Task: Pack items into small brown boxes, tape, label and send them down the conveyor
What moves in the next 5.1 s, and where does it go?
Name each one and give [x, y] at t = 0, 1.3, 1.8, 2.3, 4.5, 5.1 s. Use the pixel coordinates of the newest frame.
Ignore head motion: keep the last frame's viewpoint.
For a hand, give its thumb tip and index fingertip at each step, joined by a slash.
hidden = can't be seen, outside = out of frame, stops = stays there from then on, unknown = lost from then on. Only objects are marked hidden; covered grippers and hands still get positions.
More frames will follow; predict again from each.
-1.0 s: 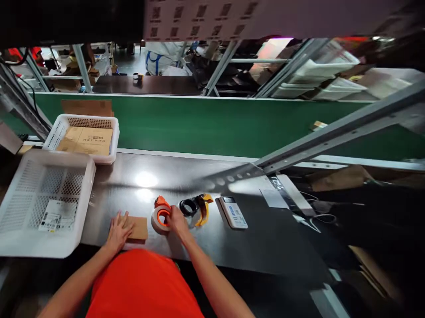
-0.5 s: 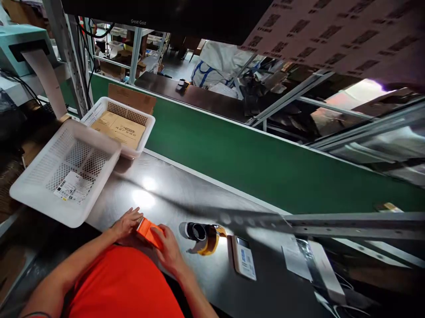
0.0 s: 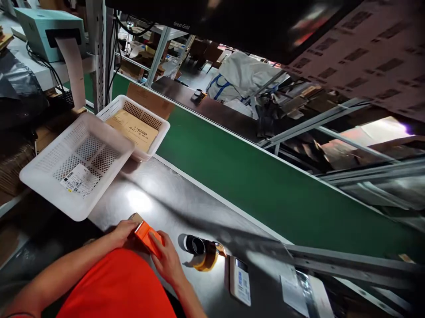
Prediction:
small brown cardboard box: hidden [139, 226] [146, 238] hidden [144, 215] [166, 228]
orange tape dispenser: [149, 238] [149, 238] [156, 245] [164, 264] [177, 252] [186, 256]
right hand: [155, 252]/[147, 232] [153, 248]/[148, 232] [157, 255]/[155, 239] [165, 274]/[162, 255] [188, 249]/[182, 239] [168, 220]/[160, 211]

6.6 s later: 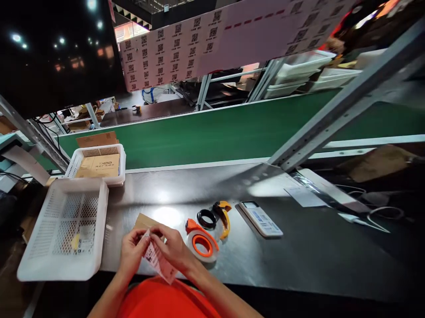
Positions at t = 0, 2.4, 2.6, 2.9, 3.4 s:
small brown cardboard box: [147, 224] [150, 235] stops
white shipping label: [158, 259] [162, 242] [158, 242] [157, 240] [155, 239]
left hand: [150, 234]/[150, 234] [145, 261]/[148, 262] [145, 262]/[148, 265] stops
right hand: [151, 234]/[147, 232] [166, 230]/[168, 224] [162, 229]/[161, 222] [161, 226]/[158, 219] [158, 232]/[151, 222]

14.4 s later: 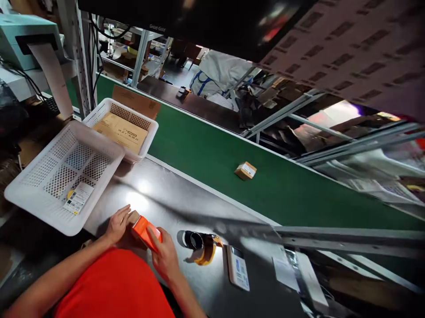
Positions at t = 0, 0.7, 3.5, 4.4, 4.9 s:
orange tape dispenser: [146, 233] [146, 235] [177, 234] stops
small brown cardboard box: [135, 223] [133, 228] [133, 234] stops
white shipping label: [79, 198] [79, 198] [79, 198] [83, 194] [80, 175]
yellow item in a clear bag: [70, 193] [70, 193] [70, 193] [80, 188] [86, 185]
left hand: [128, 214]/[134, 211] [129, 211]/[131, 218] [122, 233]/[135, 230] [77, 195]/[75, 188] [84, 182]/[81, 182]

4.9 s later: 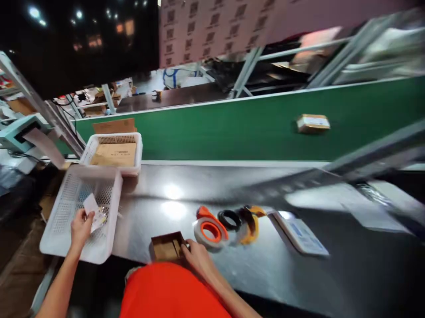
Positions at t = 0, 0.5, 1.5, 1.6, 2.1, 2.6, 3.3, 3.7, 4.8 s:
orange tape dispenser: [211, 229] [211, 229] [211, 229] [211, 229] [211, 229] [211, 229] [211, 229] [207, 238] [186, 258]
small brown cardboard box: [168, 249] [168, 246] [169, 248] [167, 247] [172, 249] [174, 251] [183, 252] [180, 252] [169, 251]
white shipping label: [92, 210] [153, 222] [130, 217] stops
yellow item in a clear bag: [100, 216] [182, 250] [171, 248] [170, 250] [169, 244] [174, 246] [174, 246] hidden hidden
left hand: [96, 214]/[94, 215] [150, 222]/[150, 224] [160, 239]/[163, 242] [160, 239]/[163, 242] [159, 236]/[162, 236] [159, 235]/[158, 237] [173, 249]/[176, 238] [168, 254]/[176, 244] [170, 245]/[173, 252]
right hand: [183, 244]/[182, 246] [183, 252]/[183, 249] [177, 254]/[168, 253] [175, 255]/[168, 253] [178, 251]/[177, 255] [190, 259]/[184, 243] [204, 252]/[199, 246] [218, 238]/[217, 232] [196, 272]/[182, 252]

